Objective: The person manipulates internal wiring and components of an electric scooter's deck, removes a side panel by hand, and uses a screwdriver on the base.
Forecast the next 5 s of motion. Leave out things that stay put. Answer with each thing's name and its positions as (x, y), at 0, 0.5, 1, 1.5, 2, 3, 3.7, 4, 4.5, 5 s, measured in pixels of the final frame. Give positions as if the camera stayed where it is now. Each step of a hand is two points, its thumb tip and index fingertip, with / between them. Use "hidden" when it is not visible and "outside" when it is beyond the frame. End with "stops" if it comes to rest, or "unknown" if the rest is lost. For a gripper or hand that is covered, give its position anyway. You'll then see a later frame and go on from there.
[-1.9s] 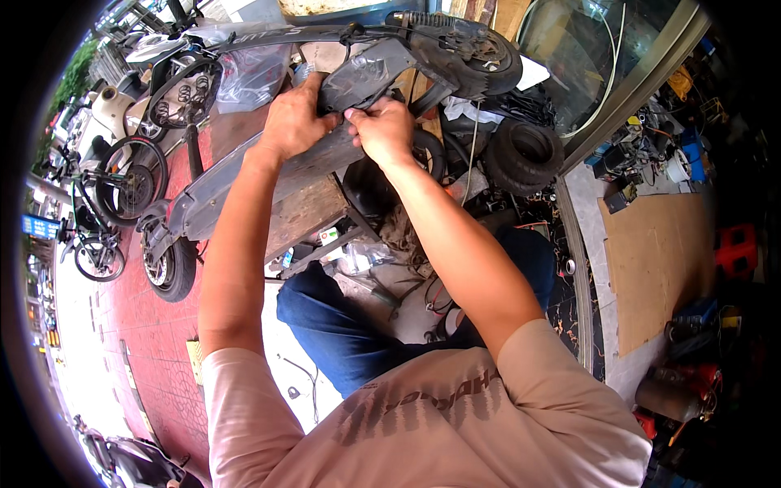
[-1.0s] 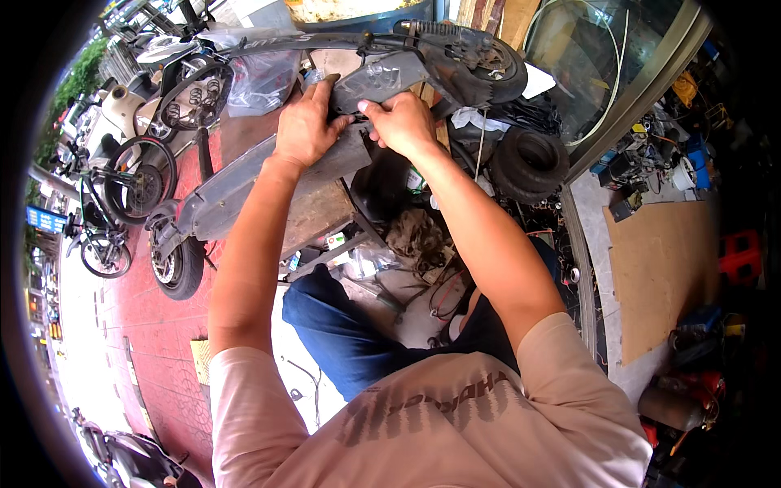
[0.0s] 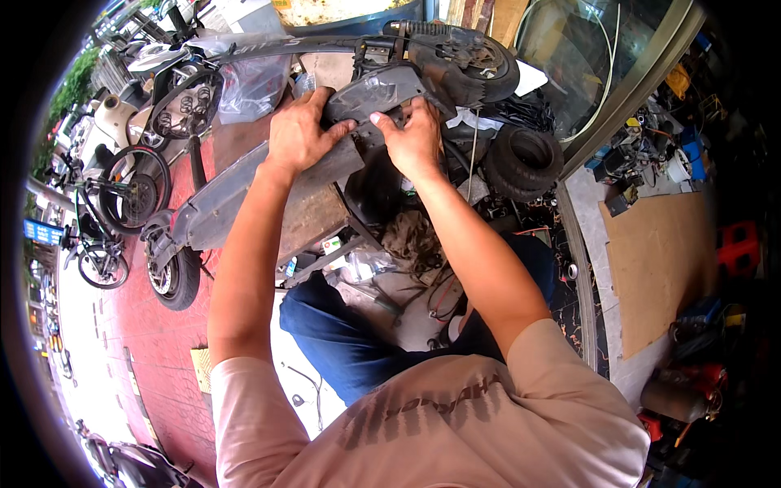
left hand: (351, 123)/(328, 98) (374, 122)/(353, 92) (363, 122)/(353, 100) (363, 105)/(356, 91) (366, 107)/(353, 93) (362, 95)/(349, 94) (369, 107)/(350, 96) (370, 103)/(346, 96) (367, 101)/(340, 99) (369, 107)/(340, 102)
right hand: (377, 115)/(404, 111) (375, 118)/(384, 103) (377, 123)/(383, 114) (380, 124)/(387, 98) (376, 127)/(374, 110) (355, 125)/(391, 95) (365, 121)/(382, 115) (410, 118)/(409, 124) (408, 109)/(393, 105) (408, 122)/(390, 110)

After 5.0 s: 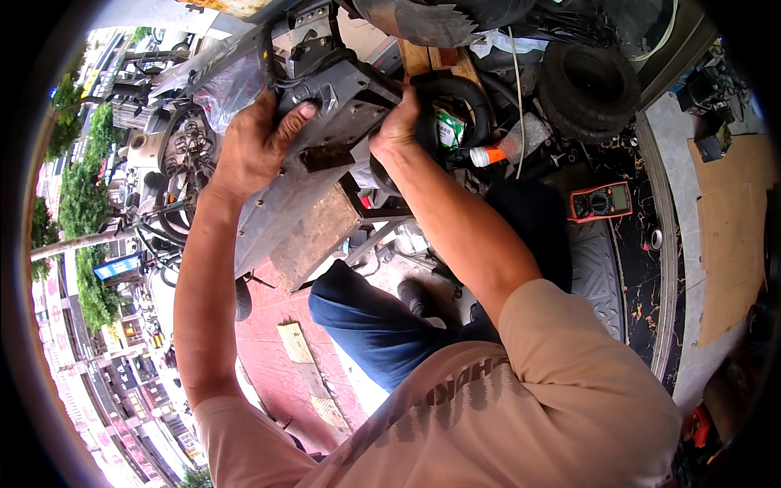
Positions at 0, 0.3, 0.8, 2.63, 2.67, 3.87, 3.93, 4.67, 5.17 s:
dark gray plastic scooter side panel: (330, 89) (325, 87) (326, 95) (288, 113) (289, 114) (292, 124) (287, 128) (303, 124) (290, 128)
left hand: (309, 111)/(284, 112) (311, 107)/(287, 99) (310, 111)/(278, 117) (259, 130)/(256, 113) (256, 129)/(253, 111) (272, 153)/(270, 120) (270, 163)/(267, 128) (257, 155)/(264, 135) (249, 163)/(262, 141)
right hand: (402, 80)/(374, 72) (406, 71)/(378, 63) (396, 83)/(370, 75) (380, 74)/(356, 88) (379, 74)/(353, 88) (299, 89)/(312, 78) (294, 100)/(312, 83) (335, 82)/(340, 54) (324, 93)/(322, 63)

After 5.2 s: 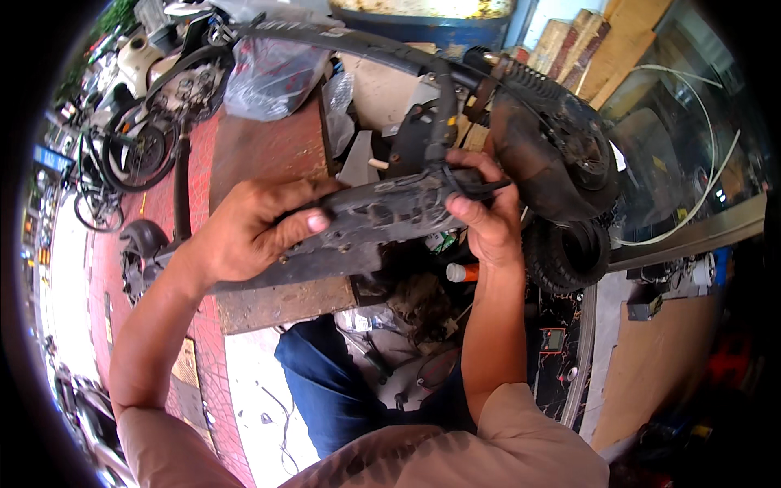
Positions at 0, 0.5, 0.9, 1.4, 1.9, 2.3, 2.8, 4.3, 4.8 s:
dark gray plastic scooter side panel: (390, 210) (406, 209) (416, 221) (411, 207) (410, 198) (401, 198) (387, 203) hidden hidden
left hand: (330, 224)/(336, 191) (364, 232)/(352, 189) (395, 253)/(374, 192) (389, 233)/(367, 180) (366, 211)/(361, 175) (359, 211)/(347, 182) (344, 217)/(334, 184) unknown
right hand: (452, 203)/(449, 158) (456, 212)/(453, 170) (494, 228)/(474, 187) (470, 223)/(469, 188) (463, 192)/(466, 167) (439, 193)/(463, 169) (426, 191)/(432, 175) (431, 226)/(456, 175) (427, 305)/(426, 304)

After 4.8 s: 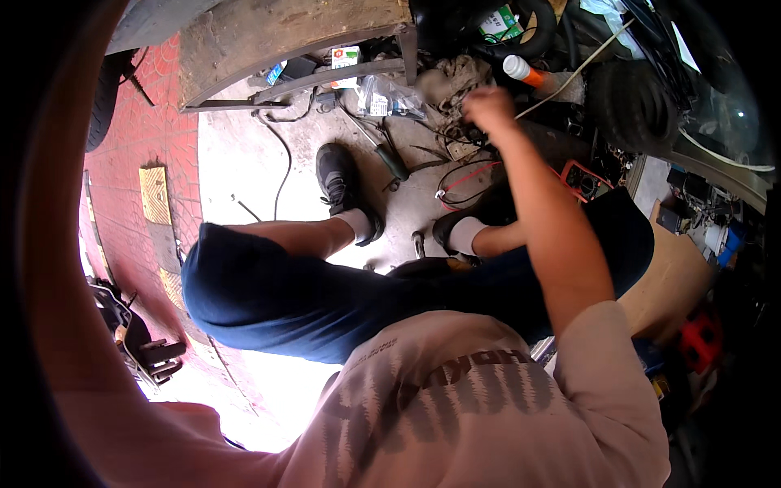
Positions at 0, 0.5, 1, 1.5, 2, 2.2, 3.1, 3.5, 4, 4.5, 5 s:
right hand: (468, 99)/(466, 98) (395, 114)/(406, 117) (447, 41)/(451, 41) unknown

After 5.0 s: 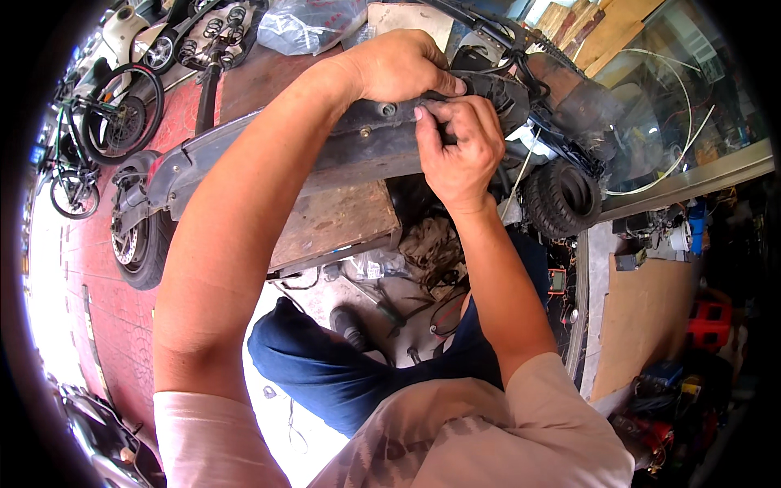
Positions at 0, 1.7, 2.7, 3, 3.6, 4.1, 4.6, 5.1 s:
green-handled screwdriver: (388, 309) (388, 309) (404, 308) (511, 285) (547, 317) (511, 325) (479, 381) (470, 370)
left hand: (459, 88)/(433, 89) (443, 74)/(432, 73) (460, 92)/(440, 83) (448, 97)/(441, 77) (448, 95)/(441, 74) (453, 100)/(437, 75) (453, 96)/(438, 77) (454, 95)/(441, 81)
right hand: (425, 112)/(435, 113) (429, 106)/(442, 102) (406, 303)/(413, 293) (516, 284)/(532, 274) (561, 254)/(592, 250) (544, 279)/(549, 280) (540, 268)/(548, 245) (531, 261)/(578, 216)

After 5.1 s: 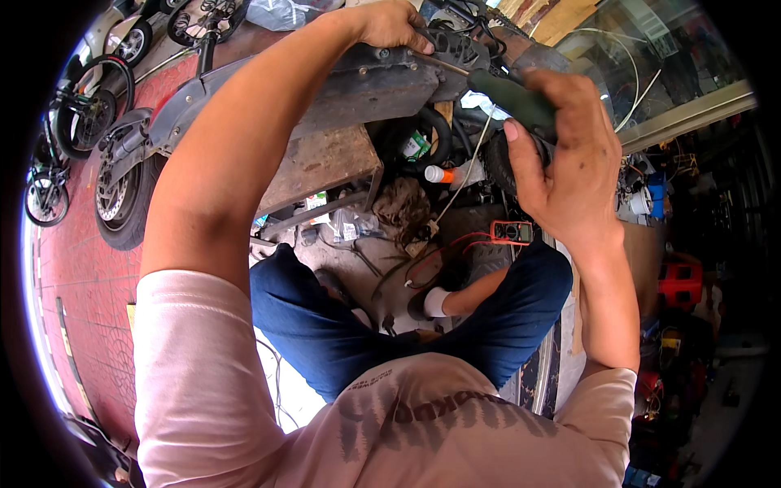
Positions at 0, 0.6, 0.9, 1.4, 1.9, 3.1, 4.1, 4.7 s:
dark gray plastic scooter side panel: (455, 51) (462, 53) (458, 52) (461, 51) (446, 64) (460, 69) (463, 52) (454, 64)
green-handled screwdriver: (498, 90) (502, 99) (473, 104) (475, 92) (451, 88) (467, 85) (496, 108) (493, 107)
left hand: (431, 52)/(419, 44) (431, 50)/(418, 43) (431, 48)/(416, 45) (433, 44)/(416, 37) (431, 40)/(412, 41) (437, 41)/(419, 31) stops
right hand: (509, 113)/(533, 78) (509, 121)/(527, 97) (491, 146)/(487, 97) (516, 143)/(487, 81) (517, 123)/(490, 66) (554, 126)/(520, 61) (507, 151)/(496, 125) (505, 144)/(506, 124)

